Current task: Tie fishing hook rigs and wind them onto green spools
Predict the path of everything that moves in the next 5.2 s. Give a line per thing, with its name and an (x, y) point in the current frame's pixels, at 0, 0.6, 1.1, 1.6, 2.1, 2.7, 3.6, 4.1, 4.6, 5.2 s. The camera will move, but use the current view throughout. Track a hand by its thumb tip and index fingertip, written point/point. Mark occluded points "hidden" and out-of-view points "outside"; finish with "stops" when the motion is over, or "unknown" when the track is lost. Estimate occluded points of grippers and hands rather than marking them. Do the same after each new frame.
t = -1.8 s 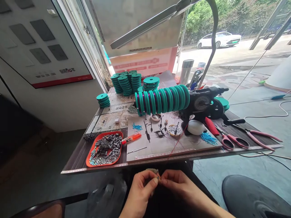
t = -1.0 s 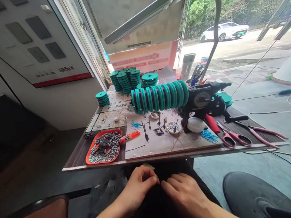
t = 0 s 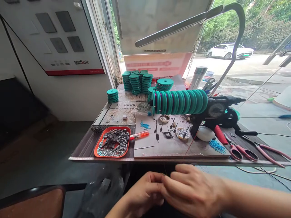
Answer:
thin red fishing line rig: (161, 181) (174, 180) (146, 166) (157, 166) (158, 163) (169, 182) (152, 166) (164, 182) stops
left hand: (169, 191)/(165, 190) (178, 184)/(172, 186) (164, 172)/(162, 175) (154, 171)/(159, 168) (156, 171)/(161, 174) (172, 183)/(165, 184) (152, 174)/(156, 171) (164, 181)/(159, 181) (167, 182)/(161, 184) (165, 178)/(166, 187)
right hand: (171, 194)/(165, 191) (187, 196)/(182, 198) (151, 171)/(152, 171) (153, 153)/(153, 158) (154, 151)/(155, 158) (181, 202)/(169, 196) (141, 153)/(143, 157) (175, 197)/(164, 192) (175, 197)/(167, 194) (170, 196)/(177, 208)

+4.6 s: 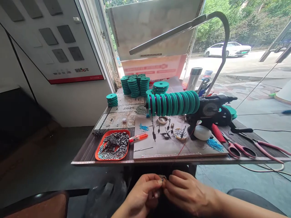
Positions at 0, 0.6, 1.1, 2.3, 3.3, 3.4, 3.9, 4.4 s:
thin red fishing line rig: (163, 181) (163, 182) (168, 183) (158, 172) (152, 183) (153, 170) (158, 173) (160, 174)
left hand: (164, 182)/(160, 185) (163, 179)/(164, 188) (167, 180)/(166, 185) (159, 172)/(158, 176) unknown
right hand: (172, 196)/(166, 194) (168, 196)/(175, 208) (175, 198)/(180, 209) (167, 181)/(163, 182) (143, 188)/(151, 189) (138, 166)/(145, 165) (163, 176)/(160, 180) (166, 185)/(165, 188)

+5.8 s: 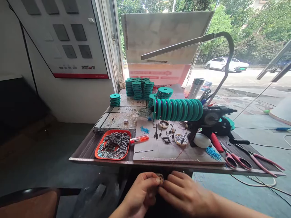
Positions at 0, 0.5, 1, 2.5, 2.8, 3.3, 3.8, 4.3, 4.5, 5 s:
thin red fishing line rig: (161, 180) (164, 185) (153, 169) (156, 182) (153, 169) (161, 182) (163, 186) (155, 171) (157, 169) (160, 183)
left hand: (160, 180)/(155, 180) (164, 186)/(162, 187) (151, 175)/(154, 172) (158, 184)/(162, 185) (152, 175)/(155, 173) (162, 181)/(157, 183) (163, 186)/(158, 187) (152, 177)/(155, 174) (153, 178)/(157, 175) (162, 181)/(156, 182)
right hand: (168, 196)/(161, 193) (166, 204)/(173, 212) (145, 160)/(148, 160) (158, 188)/(161, 192) (143, 159)/(146, 160) (170, 196)/(162, 194) (169, 198)/(172, 208) (147, 166)/(150, 165) (144, 164)/(147, 163) (172, 198)/(161, 193)

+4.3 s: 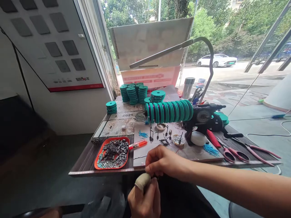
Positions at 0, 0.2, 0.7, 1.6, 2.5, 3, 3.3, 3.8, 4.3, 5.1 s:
thin red fishing line rig: (154, 176) (156, 174) (161, 187) (161, 193) (168, 192) (168, 192) (166, 193) (169, 192) (169, 192) (167, 191)
left hand: (153, 182)/(155, 179) (153, 184)/(157, 180) (162, 186)/(158, 187) (163, 191)/(166, 188) (164, 194)/(167, 195) (165, 193)/(169, 195) (166, 194)/(168, 193) (167, 194)/(172, 197) (168, 194)/(172, 198) (166, 190)/(171, 196)
right hand: (146, 172)/(149, 171) (143, 170)/(146, 168) (172, 202)/(163, 198) (161, 198)/(165, 202) (174, 201)/(172, 201) (176, 187)/(174, 192) (169, 195)/(168, 200) (174, 194)/(178, 198) (178, 195)/(171, 191) (172, 195)/(168, 191)

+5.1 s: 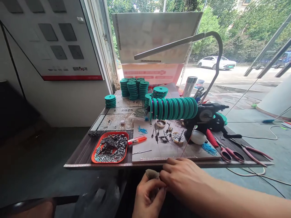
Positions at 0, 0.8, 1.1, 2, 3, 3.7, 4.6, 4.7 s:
thin red fishing line rig: (165, 187) (163, 186) (163, 185) (166, 183) (166, 183) (167, 185) (171, 183) (170, 181)
left hand: (166, 186)/(169, 192) (159, 186)/(164, 188) (161, 188)/(164, 187) (167, 189)/(166, 185) (168, 187)/(168, 188) (166, 187)/(166, 186) (169, 181)/(167, 187) (168, 181)/(167, 188)
right hand: (170, 191)/(166, 186) (162, 184)/(166, 192) (162, 184)/(165, 192) (165, 194)/(160, 190) (174, 199)/(173, 198) (170, 190)/(170, 199) (178, 185)/(176, 188) (170, 194)/(169, 193)

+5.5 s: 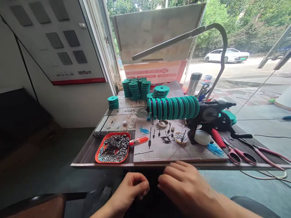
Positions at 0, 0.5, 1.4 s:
thin metal needle tool: (144, 152) (148, 160) (156, 178)
thin red fishing line rig: (153, 185) (147, 187) (151, 180)
left hand: (154, 183)/(147, 192) (153, 185)/(146, 195) (147, 177)/(150, 178)
right hand: (157, 179)/(163, 186) (136, 159)/(137, 161) (159, 189)/(157, 192)

